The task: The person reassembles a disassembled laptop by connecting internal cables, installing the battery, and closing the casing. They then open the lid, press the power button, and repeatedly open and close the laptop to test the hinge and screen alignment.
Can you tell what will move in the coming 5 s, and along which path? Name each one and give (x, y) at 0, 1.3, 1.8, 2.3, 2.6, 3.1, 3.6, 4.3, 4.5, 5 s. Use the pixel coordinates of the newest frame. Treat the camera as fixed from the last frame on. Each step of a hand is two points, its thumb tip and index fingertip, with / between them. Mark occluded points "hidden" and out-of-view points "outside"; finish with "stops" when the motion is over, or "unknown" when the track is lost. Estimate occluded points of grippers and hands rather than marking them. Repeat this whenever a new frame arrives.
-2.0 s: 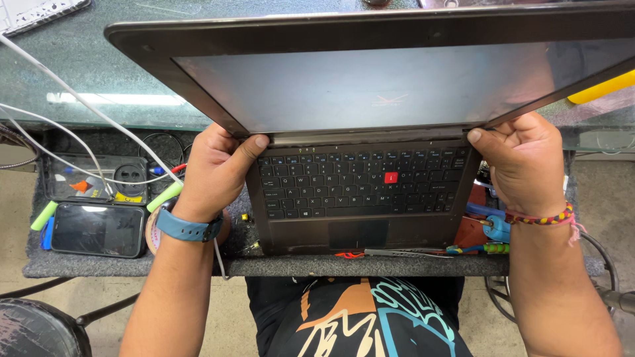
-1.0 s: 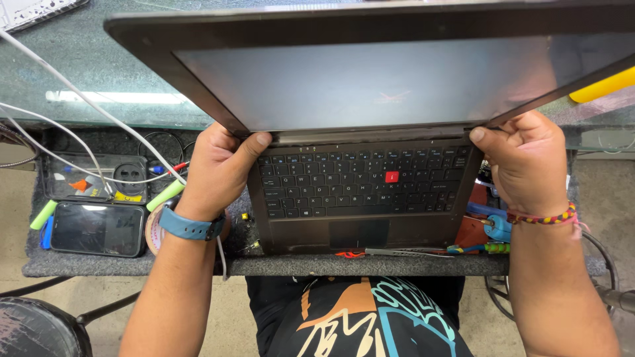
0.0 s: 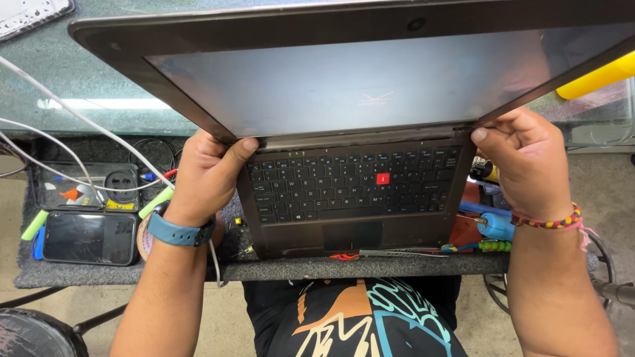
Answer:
right hand: (480, 135)/(478, 119) outside (423, 189)/(432, 170) (347, 247)/(351, 206) (350, 235)/(378, 174) (294, 227)/(311, 152) (346, 193)/(391, 135) (488, 251)/(486, 237) (478, 261)/(474, 243) (496, 270)/(482, 249)

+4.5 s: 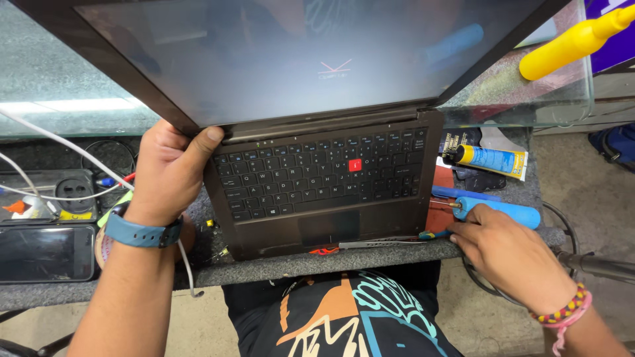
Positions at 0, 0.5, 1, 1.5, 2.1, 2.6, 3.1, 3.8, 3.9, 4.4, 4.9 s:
green and blue toothbrush: (443, 233) (454, 240) (440, 152) (437, 117) (274, 137) (527, 144) (444, 196) stops
left hand: (218, 132)/(221, 117) (221, 132)/(223, 117) (223, 133)/(229, 121) (225, 134)/(231, 122) (226, 133)/(231, 122) (226, 135)/(231, 122) (225, 133)/(231, 122) (223, 136)/(225, 124) (223, 137)/(226, 124) (225, 138)/(230, 127) (229, 140)/(230, 125)
right hand: (454, 244)/(449, 227) (471, 251)/(457, 232) (452, 168)/(454, 145) (448, 126)/(457, 115) (328, 163)/(304, 137) (515, 181)/(502, 158) (476, 131)/(501, 80) (445, 124)/(440, 111) (444, 124)/(440, 111) (446, 120)/(440, 105) (438, 119)/(436, 107)

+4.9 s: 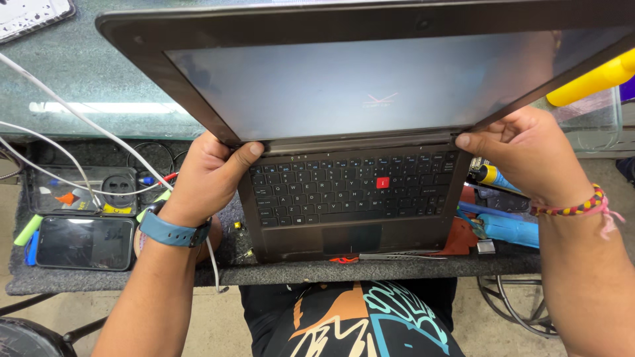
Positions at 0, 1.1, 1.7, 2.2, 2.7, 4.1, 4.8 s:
dark brown laptop: (353, 148) (351, 154) (352, 152) (352, 155) (350, 157) (376, 204) (381, 211)
left hand: (262, 151)/(263, 136) (266, 149)/(268, 139) (266, 148)/(268, 139) (266, 147)/(269, 137) (263, 152)/(259, 118) (259, 158)/(267, 136) (266, 162)/(269, 135)
right hand: (463, 143)/(462, 131) (456, 139)/(457, 122) (454, 137)/(454, 124) (454, 134)/(454, 124) (455, 135)/(455, 123) (465, 165)/(451, 141) (462, 167)/(457, 137)

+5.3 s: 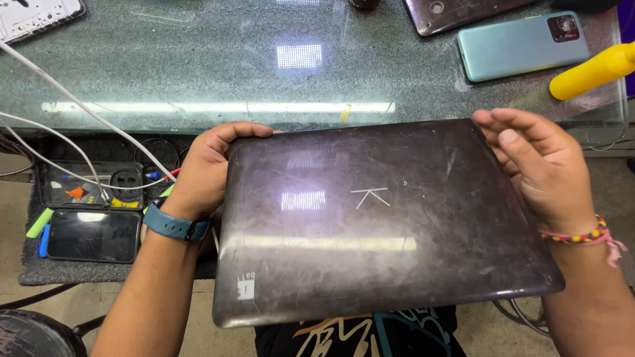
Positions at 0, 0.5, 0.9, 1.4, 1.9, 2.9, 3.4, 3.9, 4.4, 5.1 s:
dark brown laptop: (375, 213) (387, 264) (390, 302) (384, 271) (380, 198) (347, 151) (340, 152) (332, 151) (344, 164) (408, 242)
left hand: (265, 157)/(270, 133) (262, 190)/(266, 163) (256, 243)/(259, 216) (259, 202)/(264, 174) (262, 163)/(268, 134) (259, 153)/(267, 139) (254, 152)/(262, 144) (250, 152)/(257, 139) (255, 150)/(257, 139) (261, 201)/(261, 166)
right hand: (502, 134)/(491, 113) (509, 154)/(487, 134) (545, 161)/(507, 163) (512, 212)/(504, 194) (494, 169)/(474, 134) (466, 130)/(464, 118) (452, 130)/(454, 117) (438, 129)/(444, 118) (447, 136)/(440, 128) (569, 219)/(544, 178)

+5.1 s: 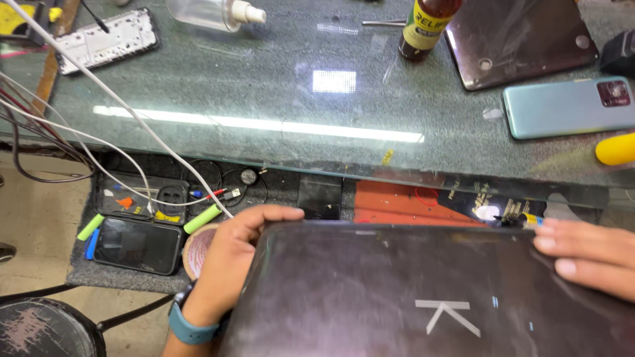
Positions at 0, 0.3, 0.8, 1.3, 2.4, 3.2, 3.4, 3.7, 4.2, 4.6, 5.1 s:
dark brown laptop: (432, 307) (422, 311) (424, 331) (419, 341) (402, 209) (403, 233) (401, 236) (399, 241) (401, 245) stops
left hand: (296, 248)/(299, 214) (289, 281)/(296, 252) (286, 317)/(289, 282) (290, 320)/(288, 285) (297, 201)/(302, 185) (319, 234)/(326, 225) (320, 236)/(325, 230) (321, 242)/(326, 238) (325, 246)/(327, 250) (327, 245)/(330, 250) (311, 245)/(315, 259)
right hand: (594, 306)/(571, 263) (581, 331)/(583, 315) (572, 325)/(582, 285) (579, 321)/(577, 299) (532, 193)/(531, 198) (493, 229)/(479, 226) (487, 233)/(475, 229) (480, 238)/(470, 239) (483, 245)/(482, 249) (489, 251)/(479, 238) (495, 252)/(480, 232)

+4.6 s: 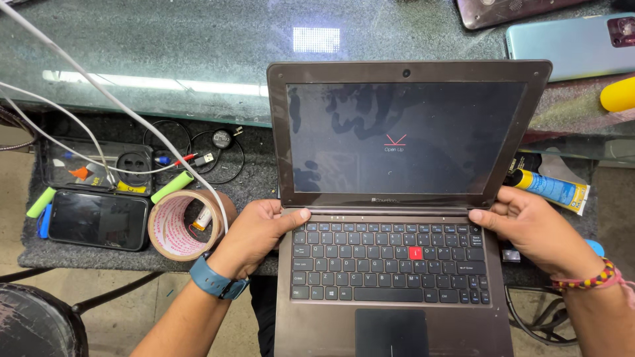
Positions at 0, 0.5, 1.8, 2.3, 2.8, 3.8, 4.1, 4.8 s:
dark brown laptop: (388, 210) (387, 211) (382, 213) (380, 210) (382, 203) (382, 197) (375, 208) (354, 193)
left hand: (306, 212)/(310, 217) (289, 212)/(293, 227) (278, 214)/(284, 223) (288, 212)/(299, 202) (283, 206)/(295, 196) (277, 213)/(286, 195) (269, 230)/(273, 205) (252, 212)/(256, 191)
right hand: (475, 214)/(465, 202) (482, 214)/(467, 195) (498, 213)/(476, 206) (497, 209)/(480, 204) (517, 207)/(492, 189) (516, 212)/(500, 191) (511, 226)/(500, 201) (485, 201)/(473, 179)

